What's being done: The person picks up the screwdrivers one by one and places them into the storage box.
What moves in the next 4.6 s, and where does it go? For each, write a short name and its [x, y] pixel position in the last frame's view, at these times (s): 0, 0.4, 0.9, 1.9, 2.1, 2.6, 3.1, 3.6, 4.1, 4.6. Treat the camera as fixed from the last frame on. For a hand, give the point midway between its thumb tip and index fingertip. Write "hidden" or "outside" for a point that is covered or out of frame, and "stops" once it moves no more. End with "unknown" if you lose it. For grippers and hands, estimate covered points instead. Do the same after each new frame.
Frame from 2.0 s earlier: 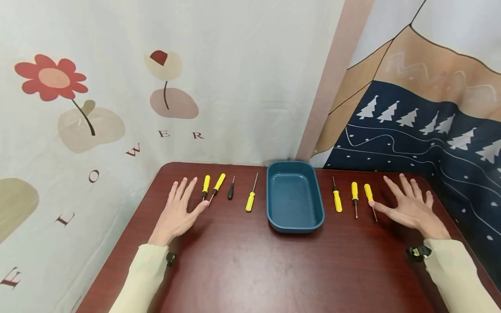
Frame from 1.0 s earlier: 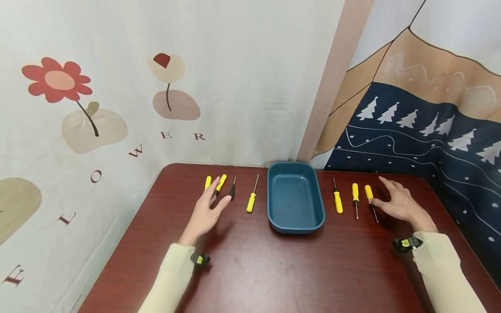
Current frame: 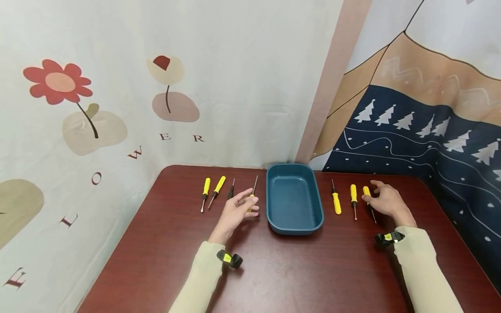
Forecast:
yellow and black screwdriver: [369, 202] [369, 202] [370, 202] [371, 201] [370, 198] [363, 192] [350, 187] [338, 184] [328, 183] [320, 183]
left hand: [247, 194] [256, 197] [261, 201] stops
right hand: [363, 190] [363, 190] [364, 191] [363, 190] [363, 188] [355, 181] [342, 175] [329, 171] [319, 170] [311, 170]

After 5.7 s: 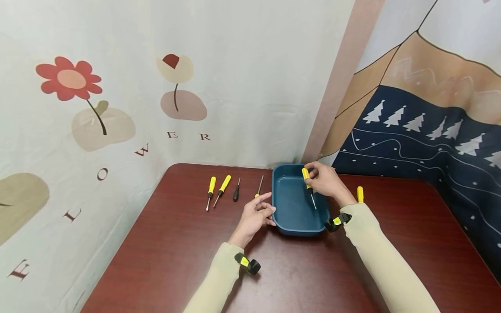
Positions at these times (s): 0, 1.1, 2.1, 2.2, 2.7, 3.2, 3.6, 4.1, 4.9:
yellow and black screwdriver: [308, 186] [293, 191] [284, 194] [282, 194] stops
right hand: [299, 174] [283, 179] [274, 183] [273, 183] [271, 183] [271, 184] [272, 183] [273, 184] [285, 177]

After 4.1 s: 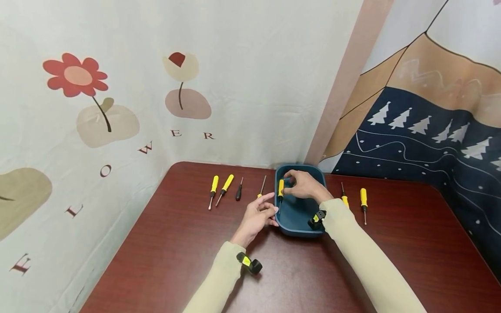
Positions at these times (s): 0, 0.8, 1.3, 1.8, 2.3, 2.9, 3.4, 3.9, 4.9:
right hand: [276, 184] [288, 177] [296, 176] [309, 172] [325, 172] [341, 176] [350, 181] [355, 187] [358, 195]

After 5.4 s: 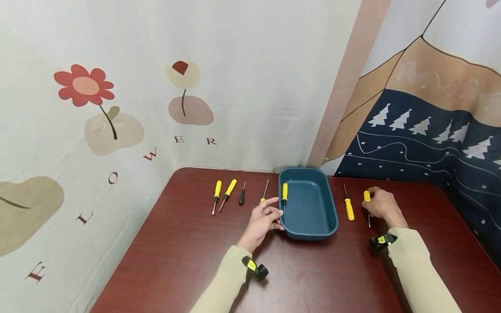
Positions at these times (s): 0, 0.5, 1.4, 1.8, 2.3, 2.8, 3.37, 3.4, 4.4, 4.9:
yellow and black screwdriver: [368, 207] [366, 206] [356, 196] [354, 193] [346, 190] [335, 187] [324, 187] [323, 187] [307, 192] [303, 195]
right hand: [363, 198] [360, 197] [350, 186] [346, 183] [338, 178] [328, 175] [315, 176] [315, 177] [297, 182] [292, 184]

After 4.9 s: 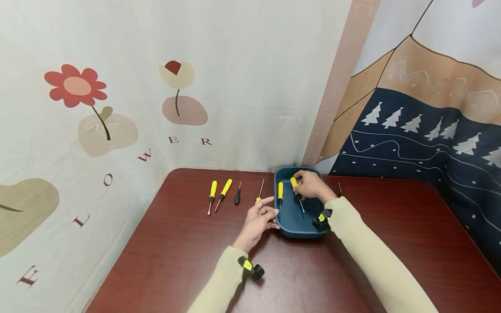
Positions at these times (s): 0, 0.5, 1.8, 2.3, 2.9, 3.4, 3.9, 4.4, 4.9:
yellow and black screwdriver: [297, 194] [293, 196] [287, 195] stops
right hand: [287, 183] [282, 186] [279, 185] [280, 185] [282, 186] [281, 189] [290, 186] [300, 185] [314, 181]

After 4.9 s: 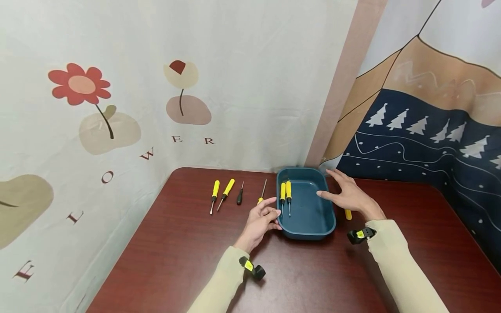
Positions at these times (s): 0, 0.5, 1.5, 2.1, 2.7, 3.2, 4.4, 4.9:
yellow-handled screwdriver: [348, 212] [348, 212] [347, 205] [346, 206] [349, 204] [347, 199] [341, 187] [332, 187]
right hand: [317, 182] [332, 181] [340, 198] [342, 200] [342, 197] [340, 190] [330, 180] [321, 179]

